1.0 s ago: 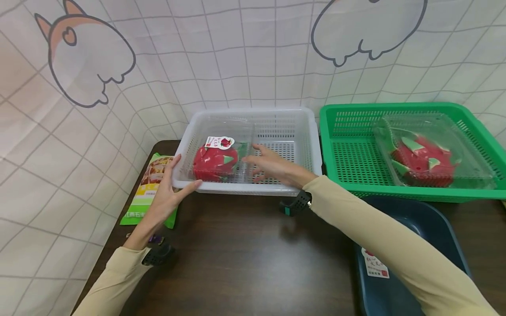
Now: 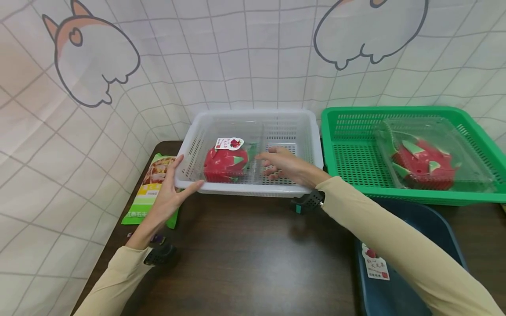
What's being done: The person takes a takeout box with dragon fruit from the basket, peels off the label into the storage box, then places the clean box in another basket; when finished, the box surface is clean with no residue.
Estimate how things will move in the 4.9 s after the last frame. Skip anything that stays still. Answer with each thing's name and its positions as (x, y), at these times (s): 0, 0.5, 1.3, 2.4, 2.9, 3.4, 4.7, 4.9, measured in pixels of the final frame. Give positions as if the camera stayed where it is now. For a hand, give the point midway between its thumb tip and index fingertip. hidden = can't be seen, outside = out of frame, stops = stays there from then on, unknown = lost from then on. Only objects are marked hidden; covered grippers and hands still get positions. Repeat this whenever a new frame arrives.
clear takeout box with dragon fruit: (230, 154) (230, 153) (224, 149) (241, 144) (265, 146) (299, 166) (292, 227) (290, 234)
white dragon fruit label sticker: (229, 144) (229, 143) (218, 139) (237, 130) (257, 123) (292, 141) (284, 214) (283, 228)
right hand: (260, 153) (257, 154) (247, 142) (270, 133) (301, 130) (344, 146) (331, 191) (327, 195)

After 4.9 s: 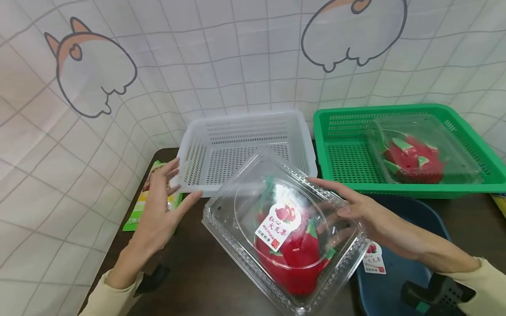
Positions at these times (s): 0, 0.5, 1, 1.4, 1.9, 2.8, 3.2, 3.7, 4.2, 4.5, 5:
clear takeout box with dragon fruit: (285, 232) (278, 248) (281, 251) (273, 250) (277, 251) (279, 240) (275, 236) (274, 231) stops
white dragon fruit label sticker: (278, 226) (272, 251) (273, 252) (268, 246) (274, 245) (277, 231) (273, 227) (272, 222) stops
left hand: (193, 175) (228, 197) (229, 201) (221, 205) (226, 212) (233, 205) (230, 203) (229, 201) (228, 201) (228, 201) (218, 201)
right hand: (320, 192) (309, 205) (307, 202) (319, 196) (309, 209) (308, 200) stops

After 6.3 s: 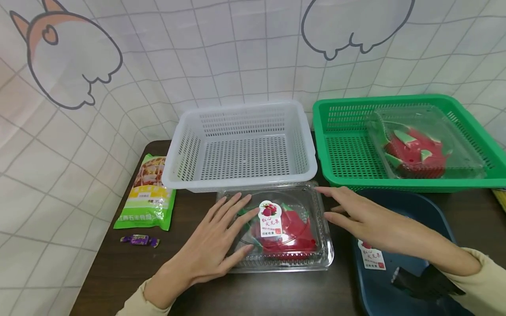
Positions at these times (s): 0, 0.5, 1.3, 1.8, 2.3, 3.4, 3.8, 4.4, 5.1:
white dragon fruit label sticker: (270, 219) (270, 219) (270, 219) (269, 220) (269, 221) (269, 225) (269, 229) (285, 231) (382, 233)
right hand: (314, 199) (280, 197) (260, 200) (258, 201) (256, 200) (263, 216) (261, 220) (282, 223) (376, 218)

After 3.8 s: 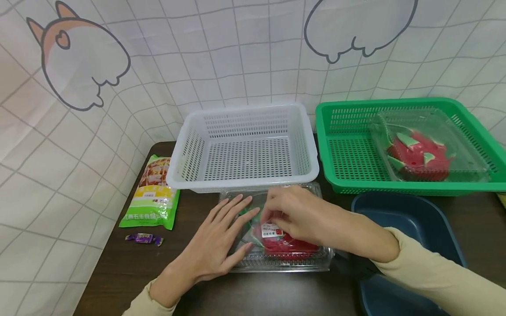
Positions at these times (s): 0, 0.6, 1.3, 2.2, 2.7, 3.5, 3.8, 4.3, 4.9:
white dragon fruit label sticker: (271, 230) (287, 233) (384, 236) (401, 252) (403, 251) stops
right hand: (264, 221) (284, 224) (377, 220) (389, 238) (388, 236) (391, 237) (390, 236) (389, 230) (388, 234)

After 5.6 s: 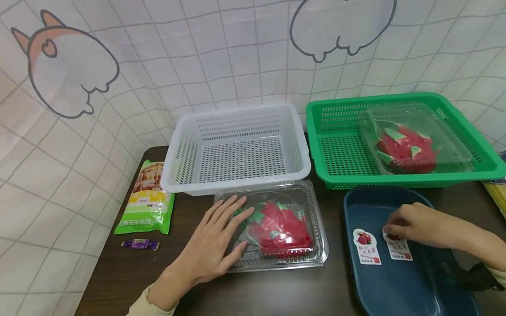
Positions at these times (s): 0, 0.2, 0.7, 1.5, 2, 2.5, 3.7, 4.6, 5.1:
clear takeout box with dragon fruit: (270, 226) (270, 226) (270, 226) (270, 226) (271, 227) (269, 227) (275, 239) (272, 211) (287, 219)
right hand: (379, 232) (378, 223) (367, 215) (314, 209) (310, 212) (311, 209) (323, 225) (331, 177) (327, 185)

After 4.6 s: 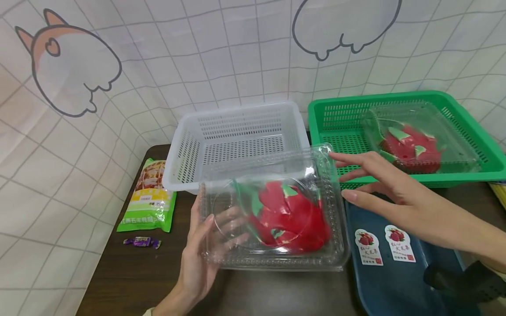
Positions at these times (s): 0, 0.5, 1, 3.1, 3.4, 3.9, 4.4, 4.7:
clear takeout box with dragon fruit: (274, 211) (288, 218) (287, 220) (382, 133) (378, 121) (370, 115) (365, 121) (364, 126)
left hand: (210, 198) (220, 188) (228, 182) (277, 197) (314, 192) (329, 164) (330, 156) (330, 156)
right hand: (334, 177) (329, 185) (311, 194) (416, 119) (413, 107) (402, 101) (392, 102) (389, 101)

